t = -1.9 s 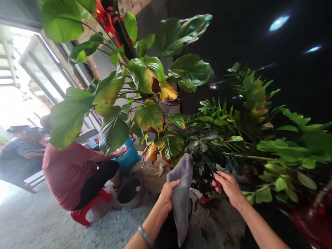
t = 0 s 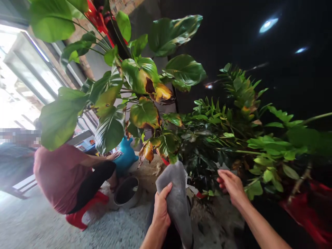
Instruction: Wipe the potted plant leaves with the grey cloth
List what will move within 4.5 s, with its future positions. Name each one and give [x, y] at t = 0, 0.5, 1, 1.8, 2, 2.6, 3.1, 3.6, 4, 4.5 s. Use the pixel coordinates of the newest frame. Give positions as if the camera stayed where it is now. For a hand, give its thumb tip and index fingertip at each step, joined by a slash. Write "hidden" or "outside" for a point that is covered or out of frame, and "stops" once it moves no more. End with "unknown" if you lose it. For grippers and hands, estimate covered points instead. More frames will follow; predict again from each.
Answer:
grey cloth: [176, 199] [228, 172] [231, 197] [215, 193] [211, 192] [216, 176] [206, 193] [201, 196] [207, 173] [216, 159]
left hand: [172, 184]/[170, 186] [223, 194]/[214, 174] [174, 168]/[173, 163] [179, 160]/[181, 155] [177, 161]/[181, 156] [178, 162]/[181, 156] [177, 160]/[180, 154] [178, 161]/[181, 155] [178, 160]/[181, 155] [177, 157]/[180, 153]
right hand: [216, 170]/[217, 173] [220, 174]/[221, 177] [227, 178]/[226, 181] unknown

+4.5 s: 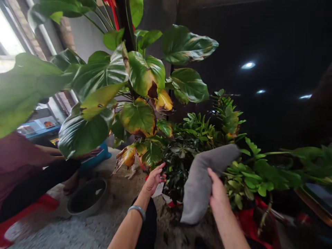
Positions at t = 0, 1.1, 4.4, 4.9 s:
grey cloth: [202, 180] [164, 171] [169, 197] [171, 188]
left hand: [162, 169]/[165, 163] [160, 169]/[165, 170] [162, 170]/[162, 171] unknown
right hand: [205, 170]/[203, 173] [165, 172]/[162, 169] [166, 183]/[162, 181] [170, 181]/[166, 180]

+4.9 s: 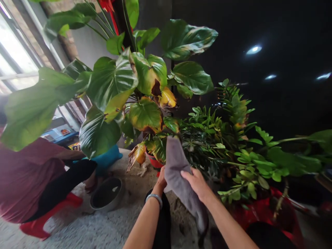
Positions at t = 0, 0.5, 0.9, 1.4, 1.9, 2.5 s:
grey cloth: [183, 180] [219, 168] [222, 195] [210, 200] [204, 210] [217, 206]
right hand: [181, 173]/[177, 173] [223, 158]/[219, 159] [224, 178]/[221, 178] [210, 188]/[210, 189] [205, 195]/[204, 196] [215, 183]/[215, 183]

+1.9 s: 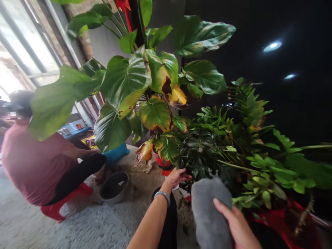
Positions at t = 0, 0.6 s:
grey cloth: [212, 211] [227, 208]
right hand: [214, 196]/[213, 197] [226, 185]/[225, 185]

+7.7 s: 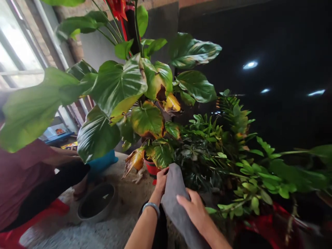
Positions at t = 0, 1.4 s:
grey cloth: [179, 204] [236, 176]
left hand: [173, 171]/[172, 169] [181, 174]/[178, 170]
right hand: [177, 192]/[174, 192] [228, 180]/[229, 179]

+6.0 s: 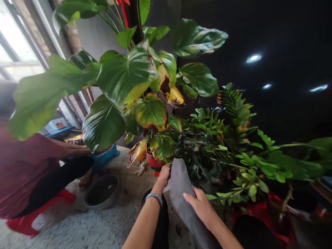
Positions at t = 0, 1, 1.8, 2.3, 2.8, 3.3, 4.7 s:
grey cloth: [184, 197] [210, 169] [195, 216] [186, 228] [176, 209] [175, 208] [162, 169]
right hand: [184, 191]/[181, 189] [213, 164]/[211, 165] [202, 200]/[200, 202] [188, 211]/[185, 207] [179, 221]/[172, 208] [208, 176]/[208, 171] [206, 178]/[204, 180]

